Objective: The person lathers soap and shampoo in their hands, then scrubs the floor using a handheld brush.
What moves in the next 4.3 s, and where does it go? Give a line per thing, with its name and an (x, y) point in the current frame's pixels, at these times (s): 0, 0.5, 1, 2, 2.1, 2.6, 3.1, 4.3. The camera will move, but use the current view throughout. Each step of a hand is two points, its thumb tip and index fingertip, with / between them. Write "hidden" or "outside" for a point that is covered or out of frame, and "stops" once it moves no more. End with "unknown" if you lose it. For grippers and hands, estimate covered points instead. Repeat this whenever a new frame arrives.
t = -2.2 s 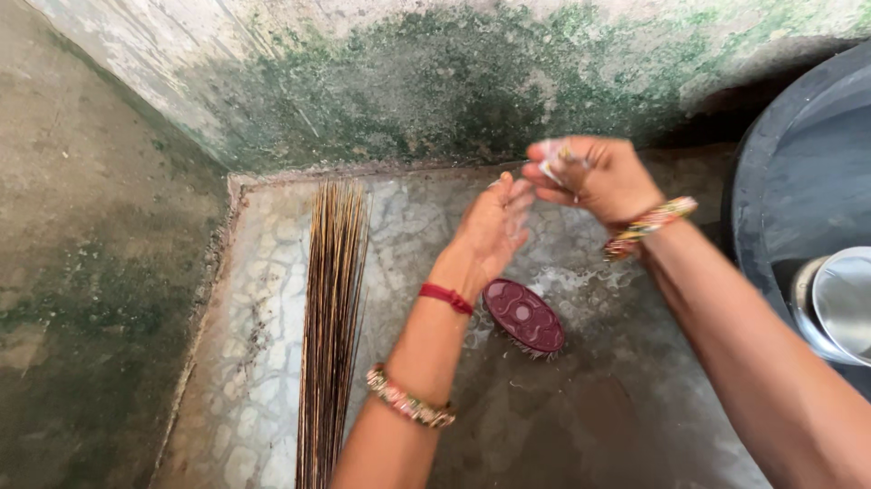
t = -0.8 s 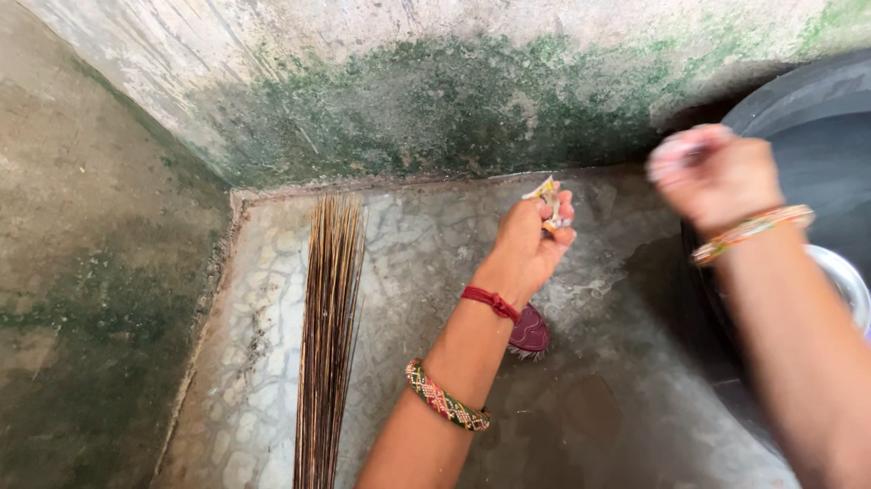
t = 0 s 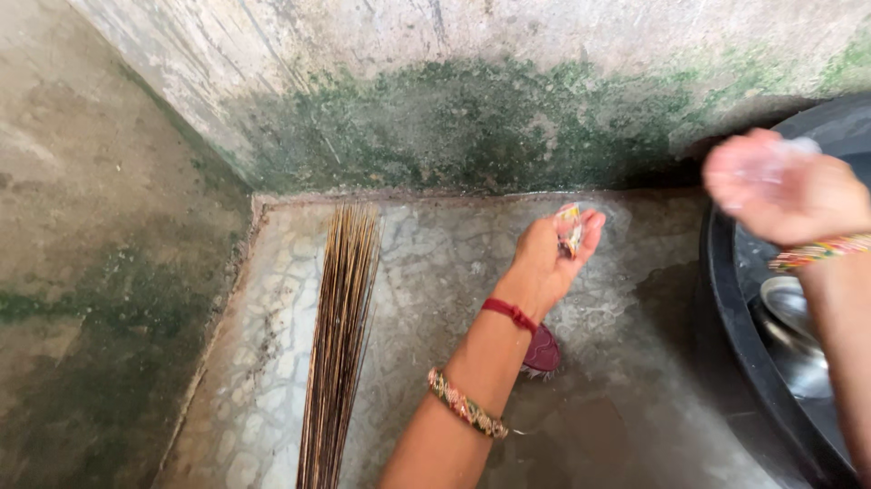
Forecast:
small shampoo sachet: (570, 230) (519, 178) (581, 159) (549, 179) (536, 198) hidden hidden (586, 215)
left hand: (566, 226)/(577, 207) (517, 155)/(540, 152) (542, 162)/(569, 172) (553, 194)/(581, 199) (550, 193)/(578, 204) (552, 139)/(590, 164) (559, 130)/(588, 150) (584, 176)/(605, 182)
right hand: (772, 141)/(762, 144) (533, 179)/(508, 184) (552, 166)/(543, 161) (557, 181)/(541, 172) (553, 191)/(539, 187) (558, 146)/(553, 192) (569, 132)/(569, 176) (843, 194)/(827, 188)

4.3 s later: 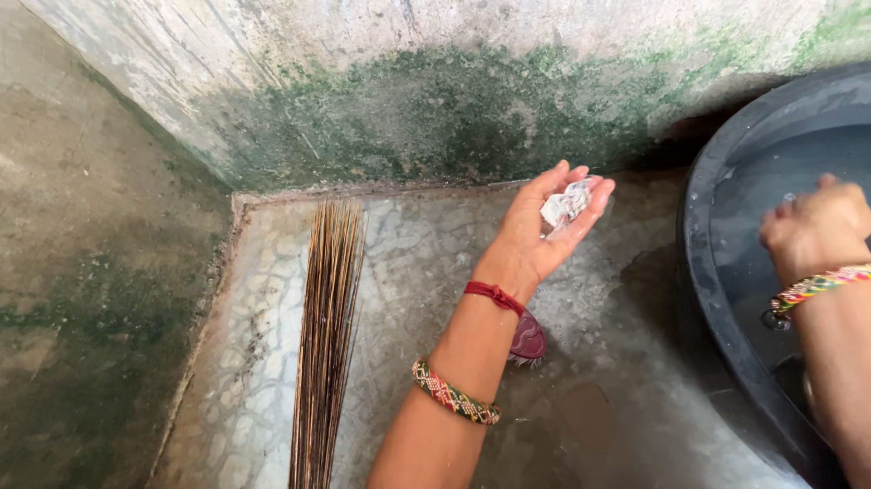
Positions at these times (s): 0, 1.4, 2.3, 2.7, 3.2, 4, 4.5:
maroon oval scrub brush: (525, 337) (525, 337) (525, 337) (525, 337) (509, 344) (495, 233) (405, 310)
small shampoo sachet: (565, 206) (504, 253) hidden hidden hidden (514, 282) (514, 282)
left hand: (561, 167)/(583, 173) (566, 210)/(536, 202) (592, 220)/(577, 223) (597, 195)/(571, 174) (504, 299)/(502, 280) (494, 254)/(486, 217) (424, 334)/(397, 305)
right hand: (819, 175)/(803, 170) (525, 196)/(499, 215) (531, 182)/(528, 225) (548, 158)/(539, 181) (543, 311)/(549, 291) (501, 256)/(498, 221) (428, 332)/(408, 303)

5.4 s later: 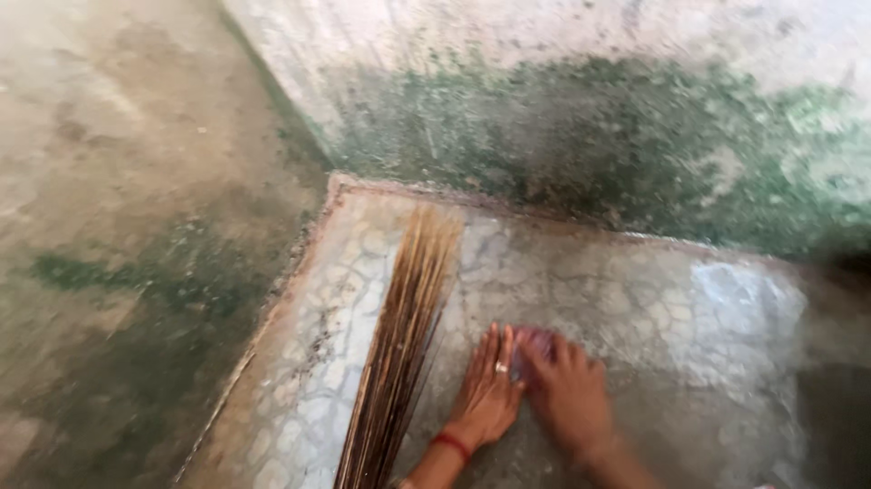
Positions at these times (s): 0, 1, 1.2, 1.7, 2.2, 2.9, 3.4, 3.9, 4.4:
maroon oval scrub brush: (529, 353) (786, 433) hidden hidden hidden (688, 471) (671, 368) (625, 424) (698, 385)
left hand: (531, 388)/(519, 335) (582, 430)/(588, 382) (517, 329)/(503, 293) (550, 336)/(533, 297) (587, 352)/(573, 307) (591, 434)/(590, 376) (589, 417)/(580, 360) (592, 437)/(582, 363) (608, 484)/(580, 353)
right hand: (543, 384)/(538, 343) (669, 406)/(709, 391) (536, 427)/(548, 379) (591, 283)/(616, 257) (694, 314)/(732, 287) outside/(676, 422) (630, 384)/(665, 338) (613, 428)/(615, 378) (676, 397)/(694, 367)

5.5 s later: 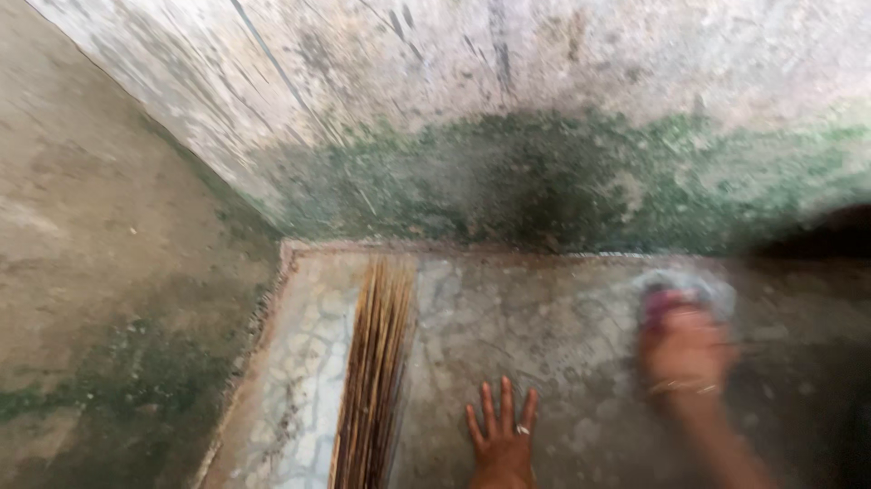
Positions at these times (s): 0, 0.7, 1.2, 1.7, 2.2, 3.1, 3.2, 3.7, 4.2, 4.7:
maroon oval scrub brush: (667, 316) (591, 459) (680, 443) (623, 464) outside outside outside outside (689, 437) outside
small shampoo sachet: hidden hidden outside outside (560, 470) outside outside outside outside hidden
left hand: (532, 448)/(530, 388) (534, 472)/(513, 377) (513, 454)/(491, 416) outside (543, 469)/(540, 465) outside outside (473, 451)/(482, 434) (495, 468)/(484, 408) (512, 471)/(501, 400)
right hand: (670, 327)/(679, 322) (581, 453)/(585, 442) (641, 452)/(665, 419) (601, 482)/(617, 428) (591, 475)/(600, 445) outside outside/(615, 480) outside/(492, 479) (653, 428)/(683, 401) outside

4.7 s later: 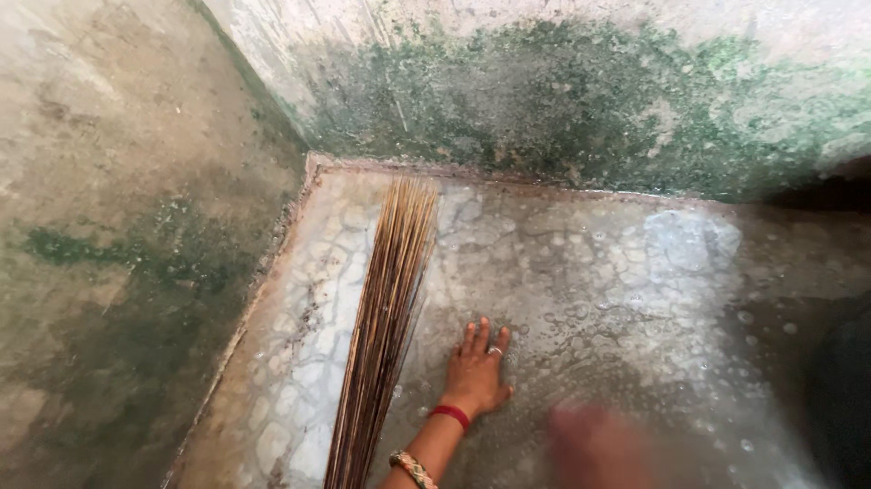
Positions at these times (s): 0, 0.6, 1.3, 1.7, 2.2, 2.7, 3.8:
maroon oval scrub brush: (578, 432) (543, 358) (487, 341) (630, 251) (520, 379) (529, 353) (634, 245)
left hand: (512, 390)/(503, 327) (496, 425)/(467, 315) (499, 426)/(448, 320) (505, 424)/(460, 319) (500, 340)/(507, 334) (507, 349)/(535, 346) (501, 381)/(448, 298)
right hand: (565, 437)/(564, 430) (541, 359)/(537, 336) (490, 359)/(480, 323) (610, 270)/(635, 241) (518, 349)/(501, 343) (527, 359)/(531, 329) (606, 258)/(636, 245)

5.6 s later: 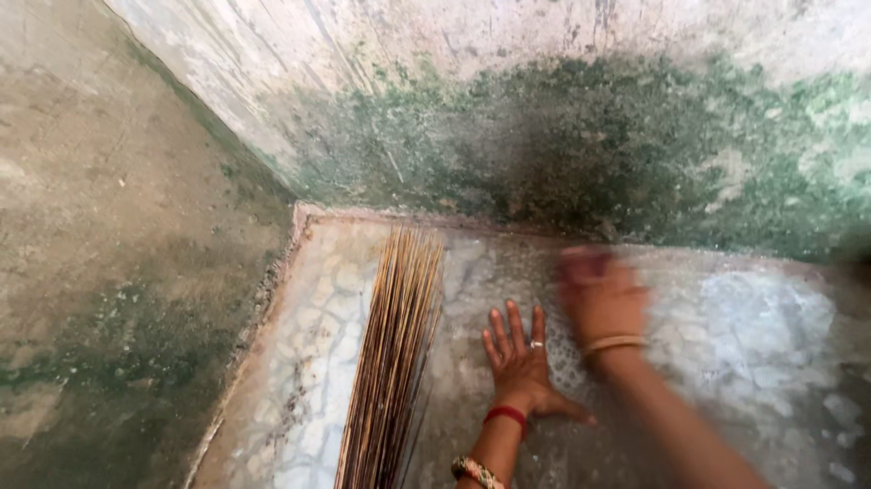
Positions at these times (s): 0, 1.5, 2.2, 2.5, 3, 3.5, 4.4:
maroon oval scrub brush: (587, 273) (778, 283) (778, 272) (708, 305) (539, 275) (743, 264) (579, 322)
left hand: (589, 423)/(528, 303) (597, 411)/(533, 298) (611, 405)/(565, 291) (591, 353)/(544, 262) (578, 349)/(533, 262) (593, 348)/(527, 259) (551, 340)/(555, 305)
right hand: (566, 290)/(580, 259) (747, 288)/(788, 279) (742, 282)/(779, 265) (681, 325)/(711, 300) (525, 297)/(528, 268) (701, 273)/(732, 252) (568, 348)/(564, 309)

